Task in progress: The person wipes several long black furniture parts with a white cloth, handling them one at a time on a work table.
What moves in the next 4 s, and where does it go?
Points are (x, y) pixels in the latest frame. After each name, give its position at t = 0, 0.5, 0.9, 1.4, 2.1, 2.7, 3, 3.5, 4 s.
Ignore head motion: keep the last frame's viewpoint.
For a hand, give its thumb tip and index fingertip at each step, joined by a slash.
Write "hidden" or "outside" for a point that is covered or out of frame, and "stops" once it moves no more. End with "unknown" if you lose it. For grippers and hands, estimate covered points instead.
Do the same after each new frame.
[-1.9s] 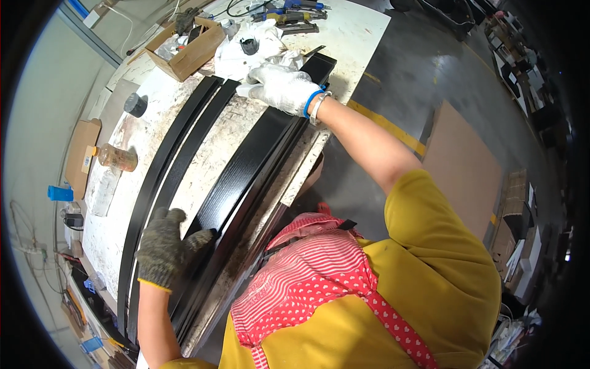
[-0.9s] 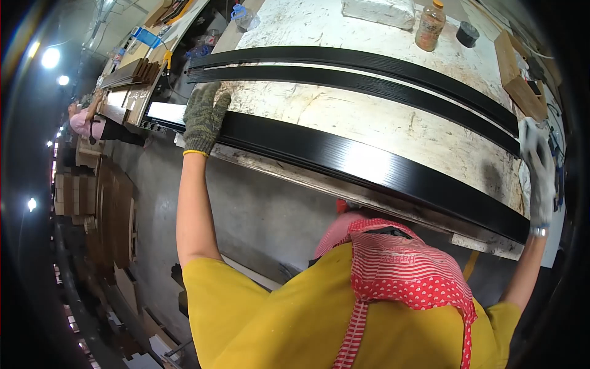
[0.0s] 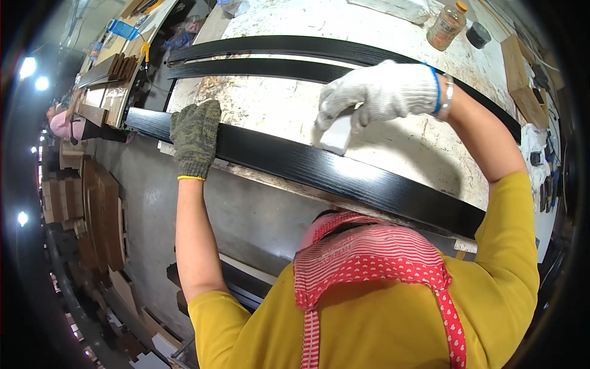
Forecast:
white sponge block: (336, 136) (237, 111) (227, 104) (249, 112) (370, 151) (451, 183) (504, 211) (531, 231) (543, 220)
long black board: (323, 169) (311, 162) (311, 159) (314, 162) (377, 182) (414, 192) (410, 189) (406, 180) (402, 179)
left hand: (209, 118)/(215, 100) (185, 107)/(186, 94) (187, 107)/(189, 95) (183, 108)/(187, 94) (280, 127)/(275, 109) (322, 139)/(321, 123) (292, 135)/(300, 117) (266, 119)/(266, 104) (253, 119)/(258, 103)
right hand: (350, 131)/(315, 122) (255, 112)/(236, 99) (245, 105)/(226, 92) (269, 112)/(240, 98) (391, 153)/(362, 136) (466, 188)/(445, 168) (511, 217)/(501, 201) (534, 235)/(533, 221) (545, 229)/(549, 211)

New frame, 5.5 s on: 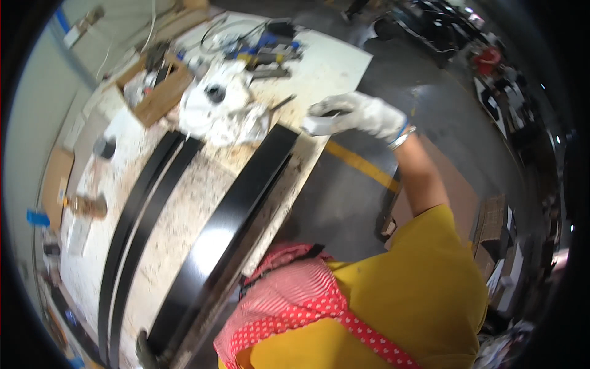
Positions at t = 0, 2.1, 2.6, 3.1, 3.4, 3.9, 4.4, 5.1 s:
white sponge block: (319, 125) hidden hidden hidden hidden (183, 205) (179, 208) (187, 190)
long black board: (210, 244) (177, 311) (163, 297) (168, 299) (185, 314) (195, 294) (193, 276) (193, 276)
left hand: (168, 352)/(142, 334) (159, 341)/(149, 334) (154, 341)/(141, 326) (158, 339)/(146, 330) (174, 352)/(161, 343) (182, 351)/(150, 334) (137, 312)/(123, 296) (126, 301)/(111, 287)
right hand: (331, 132)/(314, 116) (194, 144)/(186, 132) (195, 134)/(187, 124) (199, 141)/(191, 129) (217, 180)/(206, 161) (197, 218)/(186, 204) (184, 222)/(184, 197) (191, 203)/(194, 179)

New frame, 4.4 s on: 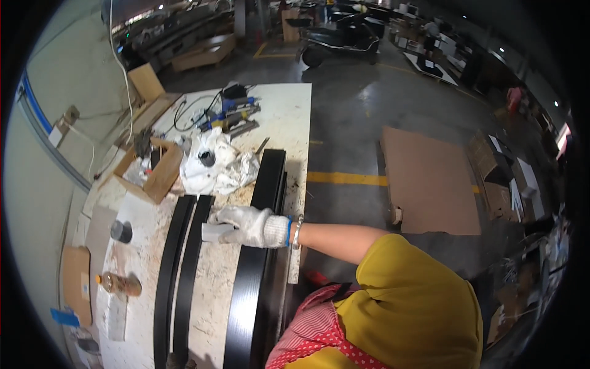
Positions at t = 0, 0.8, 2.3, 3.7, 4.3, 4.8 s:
white sponge block: (216, 232) (218, 216) (164, 300) (276, 113) (272, 140) (288, 134)
long black board: (185, 295) (185, 295) (197, 339) (247, 245) (247, 248) (245, 254)
left hand: (196, 365)/(177, 356) (181, 363)/(160, 355) outside/(175, 366) (272, 258)/(224, 248) (269, 261)/(228, 255) (268, 263)/(227, 256)
right hand: (224, 240)/(217, 222) (224, 224)/(221, 206) (184, 312)/(160, 283) (285, 122)/(273, 114) (284, 141)/(268, 136) (295, 143)/(285, 124)

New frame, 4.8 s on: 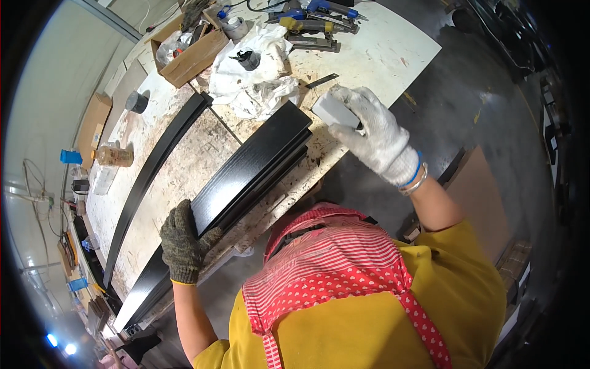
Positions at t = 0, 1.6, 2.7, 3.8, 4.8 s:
white sponge block: (334, 112) (222, 212) (375, 103) (273, 65) (254, 51)
long black board: (207, 205) (183, 228) (224, 221) stops
thin black applicator stick: (240, 57) (240, 57) hidden (238, 51) (227, 46)
left hand: (218, 231)/(184, 202) (188, 261)/(159, 230) (127, 183)/(129, 178) (235, 57)/(231, 63) (216, 50)/(218, 54)
right hand: (337, 130)/(337, 97) (235, 229)/(223, 215) (375, 119)/(379, 102) (285, 73)/(280, 64) (259, 55)/(262, 52)

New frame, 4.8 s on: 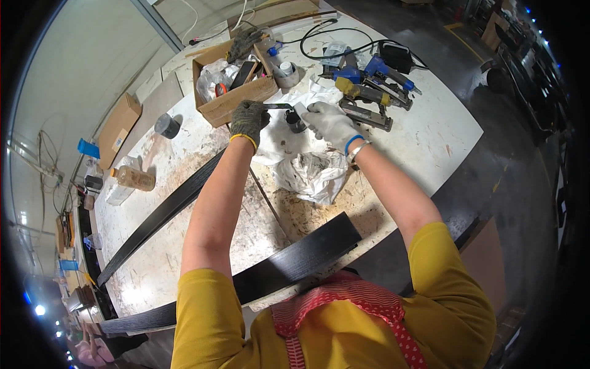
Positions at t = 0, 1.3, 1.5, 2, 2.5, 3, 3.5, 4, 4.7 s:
white sponge block: (302, 112) (299, 114) (304, 112) (303, 119) (299, 104) (313, 113) (302, 115) (402, 184) (353, 251)
thin black applicator stick: (277, 106) (280, 116) (280, 117) (280, 112) (287, 110) stops
left hand: (261, 100)/(263, 105) (268, 123)/(268, 127) (269, 119)/(268, 124) (279, 114)/(272, 112) (284, 115)/(278, 111) (281, 112)/(276, 110) (286, 111)/(282, 108) (235, 111)/(238, 105) (129, 280)/(128, 270)
right hand: (307, 120)/(310, 114) (311, 127)/(306, 109) (321, 122)/(310, 101) (320, 126)/(304, 110) (298, 107)/(307, 107) (331, 125)/(324, 111) (308, 119)/(310, 118) (407, 190)/(401, 179) (344, 266)/(362, 246)

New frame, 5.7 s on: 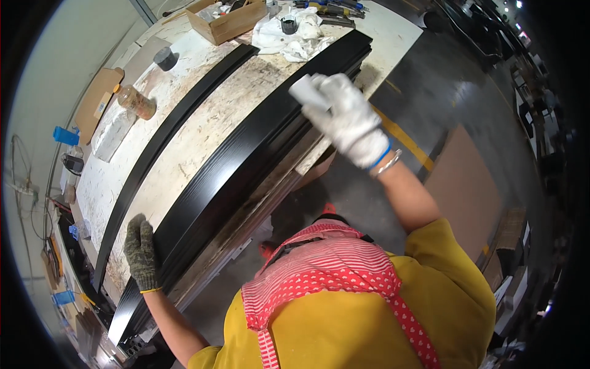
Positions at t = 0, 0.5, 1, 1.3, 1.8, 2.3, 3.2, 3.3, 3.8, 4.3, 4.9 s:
white sponge block: (307, 93) (240, 165) (181, 225) (154, 286) (149, 286) (133, 313) (128, 328) (122, 336) (116, 344) (95, 329) (98, 321)
left hand: (145, 223)/(142, 215) (113, 275)/(105, 265) (117, 299)/(112, 285) (117, 292)/(112, 279) (117, 304)/(115, 295) (116, 305)/(114, 295) (110, 313)/(110, 305) (110, 314)/(111, 307) (112, 310)/(115, 303) (135, 351)/(125, 337) (140, 347)/(128, 331)
right hand: (309, 113)/(311, 99) (236, 192)/(241, 165) (192, 243)/(181, 229) (170, 290)/(156, 277) (161, 294)/(148, 286) (146, 318)/(139, 311) (139, 331)/(126, 328) (133, 340)/(123, 336) (125, 349)/(119, 344) (103, 334)/(93, 328) (101, 322)/(96, 317)

